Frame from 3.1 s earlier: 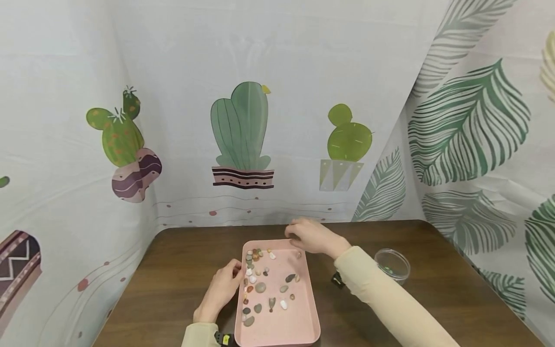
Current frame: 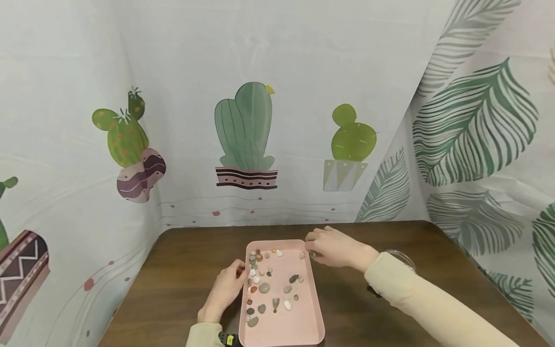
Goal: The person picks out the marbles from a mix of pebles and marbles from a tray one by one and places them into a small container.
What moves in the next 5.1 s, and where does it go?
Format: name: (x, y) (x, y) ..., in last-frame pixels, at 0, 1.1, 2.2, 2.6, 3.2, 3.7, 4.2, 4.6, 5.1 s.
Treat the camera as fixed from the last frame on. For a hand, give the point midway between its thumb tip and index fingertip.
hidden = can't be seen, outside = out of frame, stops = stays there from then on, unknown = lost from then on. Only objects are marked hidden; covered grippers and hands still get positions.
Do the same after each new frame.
green glass marble: (312, 254) (392, 251) (395, 263) hidden hidden hidden hidden hidden hidden
right hand: (314, 257) (394, 256) (396, 266) (394, 266) (395, 268) (391, 257) (350, 237) (318, 236) (287, 231)

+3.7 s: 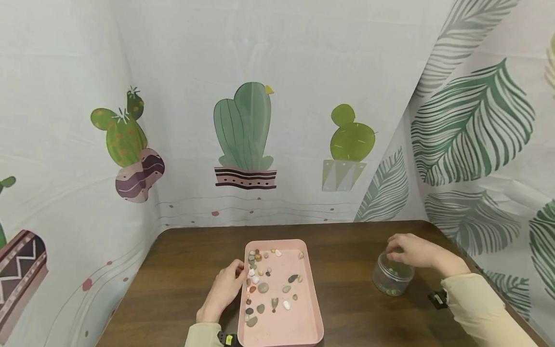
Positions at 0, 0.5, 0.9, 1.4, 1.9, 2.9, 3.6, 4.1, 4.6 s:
right hand: (389, 257) (349, 237) (317, 236) (286, 231) (265, 241) (262, 254) (270, 251) (272, 254) (278, 248)

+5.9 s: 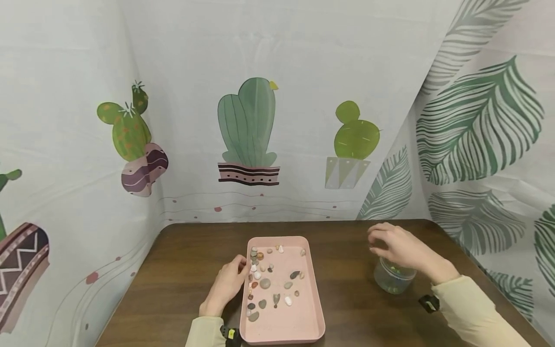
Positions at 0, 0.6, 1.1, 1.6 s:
right hand: (374, 250) (399, 259) (398, 265) unknown

